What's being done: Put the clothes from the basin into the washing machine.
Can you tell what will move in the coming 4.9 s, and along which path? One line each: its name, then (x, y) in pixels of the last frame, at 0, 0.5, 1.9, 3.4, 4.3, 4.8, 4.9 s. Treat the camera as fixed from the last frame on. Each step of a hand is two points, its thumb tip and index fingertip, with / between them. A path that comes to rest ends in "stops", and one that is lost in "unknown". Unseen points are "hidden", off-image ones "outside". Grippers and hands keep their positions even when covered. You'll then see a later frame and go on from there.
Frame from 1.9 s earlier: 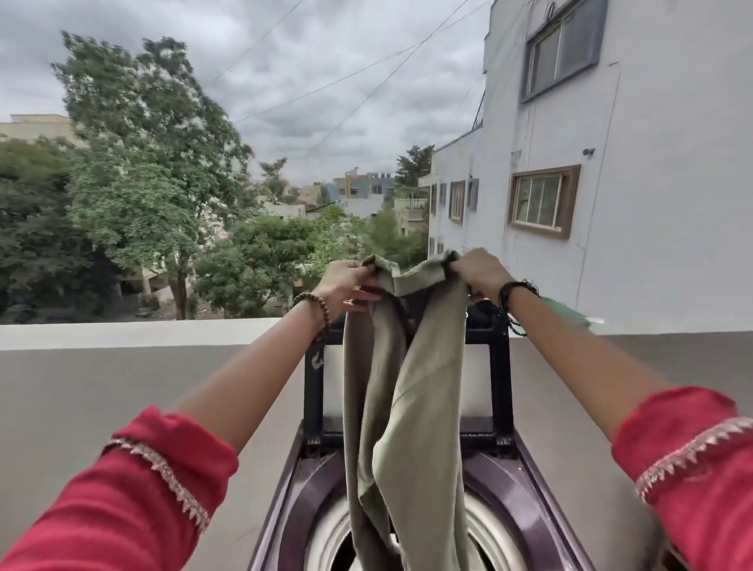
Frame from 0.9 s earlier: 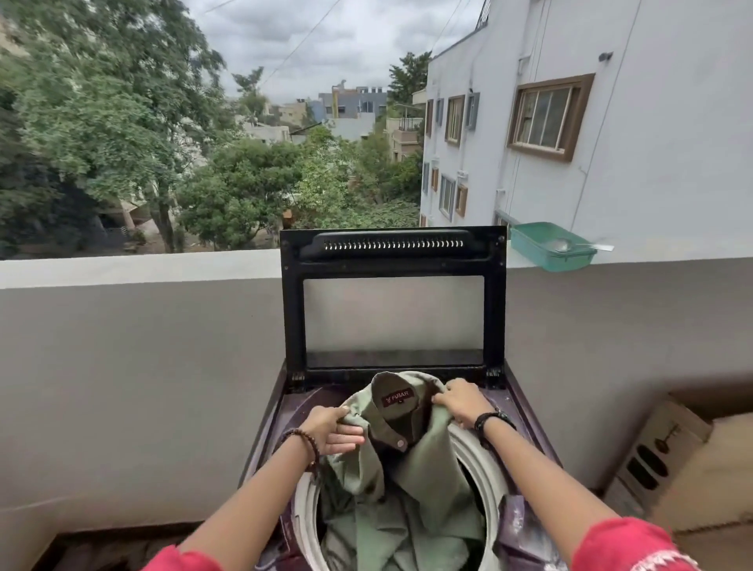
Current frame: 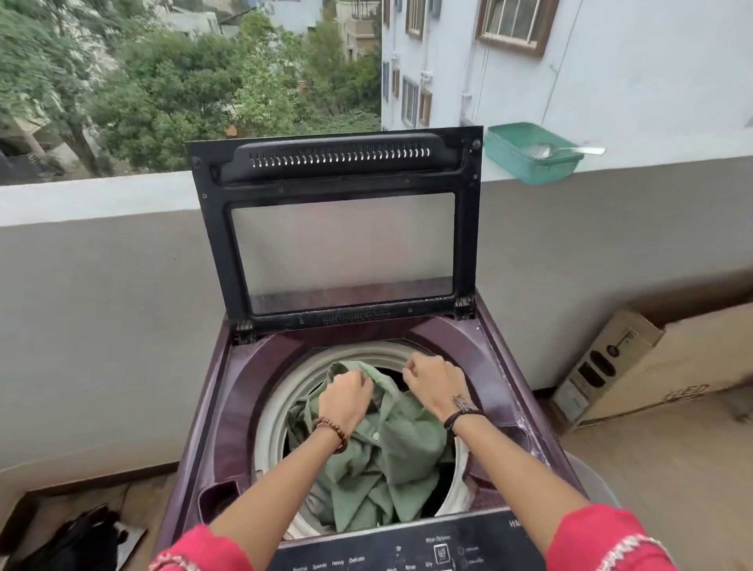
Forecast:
grey trousers: hidden (651, 552) (535, 532) (563, 531) (579, 509) (643, 474) (674, 466)
left hand: (366, 374)/(363, 385) (586, 362)/(593, 379) (522, 519)/(523, 523) (552, 501)/(554, 495) (594, 472)/(603, 481) (652, 426)/(636, 417) (676, 429)/(661, 414)
right hand: (406, 366)/(410, 366) (610, 364)/(604, 371) (560, 509)/(561, 513) (601, 515)/(596, 514) (596, 533)/(604, 505) (681, 478)/(670, 472) (695, 449)/(691, 450)

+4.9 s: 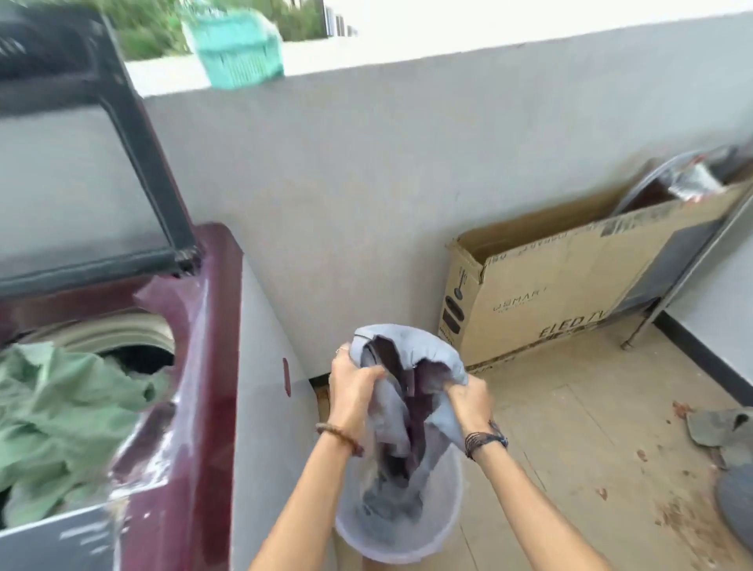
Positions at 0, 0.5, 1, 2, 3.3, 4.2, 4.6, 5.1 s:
grey trousers: (406, 412) (352, 274) (108, 72) outside (19, 233) (147, 382) (177, 423) (183, 438)
left hand: (389, 372)/(373, 357) (112, 134)/(132, 158) unknown
right hand: (448, 388)/(443, 391) (370, 121)/(351, 112) unknown

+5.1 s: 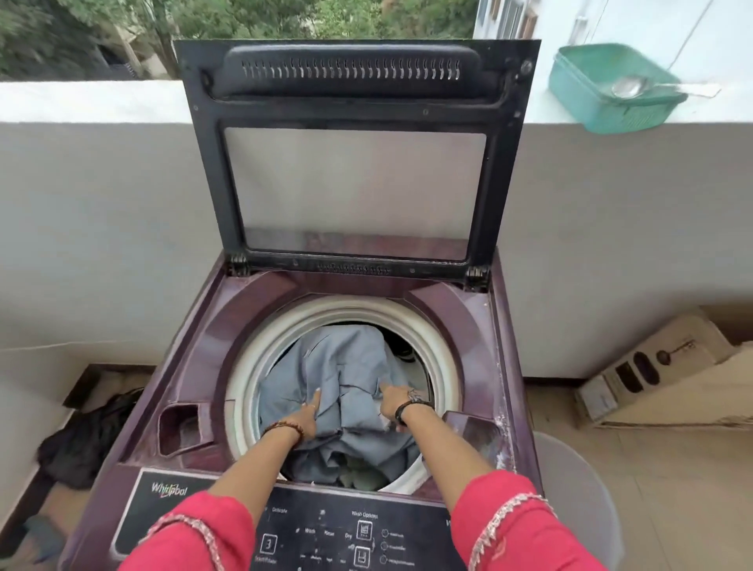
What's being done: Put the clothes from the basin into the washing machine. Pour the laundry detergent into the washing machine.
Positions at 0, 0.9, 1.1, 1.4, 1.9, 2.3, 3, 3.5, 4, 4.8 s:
grey trousers: (341, 398) (322, 369) stops
green plastic detergent tub: (614, 88) (614, 88) (614, 88) (614, 88) (614, 88) (612, 80) (609, 166) (565, 340) (471, 388) (457, 417)
metal spoon: (661, 88) (661, 88) (661, 88) (661, 88) (661, 88) (661, 88) (672, 177) (646, 394) (551, 479) (518, 503)
left hand: (313, 426)/(316, 386) (409, 353)/(417, 363) (479, 306)/(486, 309) (580, 225)/(583, 226) (600, 90)/(573, 115) (592, 89)/(582, 101) (599, 187)/(564, 188) (545, 415)/(542, 399) (443, 487)/(425, 440) (407, 472)/(403, 444)
right hand: (390, 408)/(384, 384) (458, 340)/(442, 340) (535, 297)/(518, 301) (629, 210)/(626, 214) (658, 101)/(670, 119) (634, 97)/(667, 89) (665, 182)/(689, 170) (669, 414)/(678, 375) (556, 477)/(551, 458) (546, 480)/(527, 494)

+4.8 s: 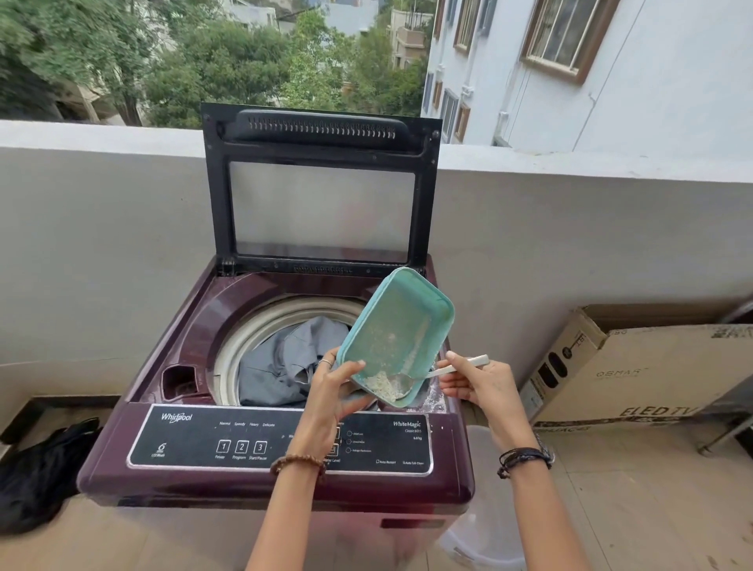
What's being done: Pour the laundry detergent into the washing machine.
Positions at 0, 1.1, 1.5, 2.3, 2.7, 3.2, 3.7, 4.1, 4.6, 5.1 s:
green plastic detergent tub: (397, 336) (404, 339) (403, 343) (389, 338) (391, 341) (399, 336) (382, 335) (375, 335) (350, 339) (358, 341)
metal spoon: (433, 373) (438, 374) (430, 388) (422, 383) (434, 373) (426, 382) (418, 376) (423, 373) (452, 385) (440, 378)
left hand: (364, 365)/(361, 351) (380, 371)/(369, 351) (379, 377)/(367, 354) (371, 375)/(361, 359) (372, 382)/(358, 358) (381, 373)/(365, 348) (361, 363)/(360, 355) (351, 358)/(352, 354) (330, 360)/(330, 362) (340, 360)/(335, 360)
right hand: (447, 354)/(438, 366) (446, 358)/(441, 364) (451, 379)/(439, 384) (450, 377)/(439, 381) (451, 358)/(444, 364) (448, 370)/(439, 377) (447, 370)/(436, 375) (453, 368)/(442, 372) (475, 376)/(464, 380) (452, 359)/(442, 379)

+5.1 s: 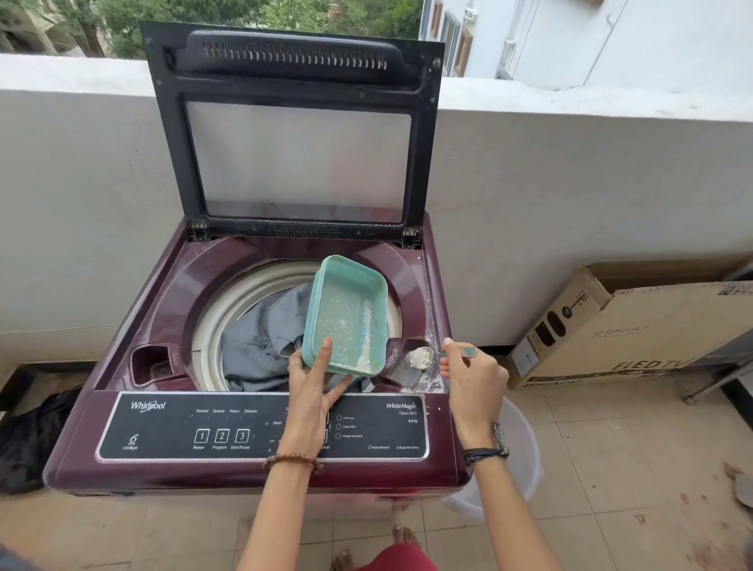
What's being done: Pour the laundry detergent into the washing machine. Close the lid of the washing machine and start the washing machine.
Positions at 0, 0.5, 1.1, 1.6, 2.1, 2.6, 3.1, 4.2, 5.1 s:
green plastic detergent tub: (347, 316) (347, 314) (346, 314) (361, 303) (388, 297) (495, 258) (556, 118) (542, 77) (538, 80)
metal spoon: (438, 356) (429, 355) (418, 334) (400, 324) (421, 332) (520, 288) (582, 140) (562, 87) (580, 85)
left hand: (327, 340)/(322, 339) (326, 338)/(322, 335) (325, 337)/(323, 339) (342, 329)/(354, 325) (369, 325)/(370, 318) (479, 273)/(481, 275) (545, 121)/(547, 125) (530, 68)/(512, 84) (266, 168)/(272, 175)
right hand: (451, 338)/(440, 358) (428, 339)/(430, 367) (439, 319)/(428, 327) (418, 327)/(407, 316) (445, 323)/(434, 324) (544, 283)/(542, 276) (604, 133)/(596, 131) (596, 81)/(588, 92) (405, 177)/(401, 172)

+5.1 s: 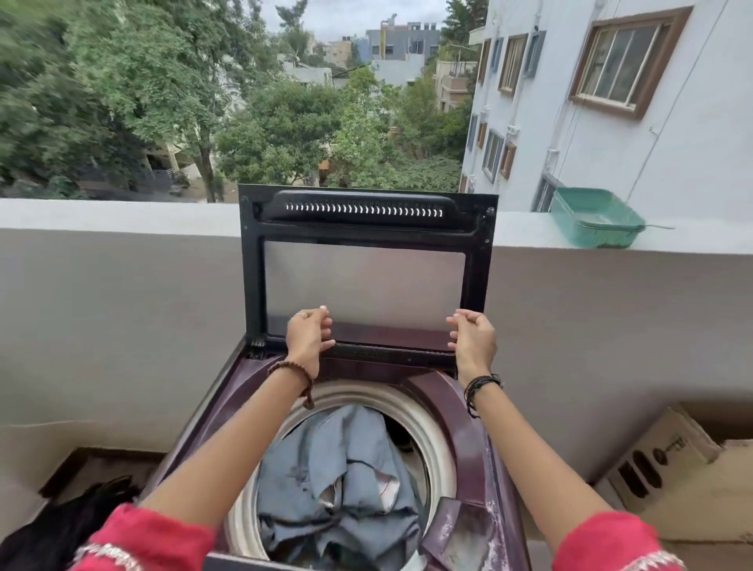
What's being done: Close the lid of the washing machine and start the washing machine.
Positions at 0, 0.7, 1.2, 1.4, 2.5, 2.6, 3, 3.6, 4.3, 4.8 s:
washing machine lid with window: (365, 277) (357, 280) (359, 281) (357, 280) (323, 381) (321, 392) (325, 438) (330, 448) (317, 471) (317, 471)
left hand: (322, 306)/(327, 314) (322, 225)/(323, 180) (337, 217)/(325, 180) (333, 212)/(319, 181) (247, 376)/(243, 358) (246, 399)/(245, 375) (250, 508)/(255, 472) (264, 539)/(261, 526) (247, 566)/(253, 518) outside
right hand: (458, 318)/(454, 313) (396, 224)/(399, 188) (395, 222)/(399, 185) (393, 210)/(400, 187) (372, 390)/(379, 363) (370, 417)/(378, 390) (362, 528)/(374, 487) (374, 551)/(371, 543) (356, 555)/(359, 522) outside/(204, 558)

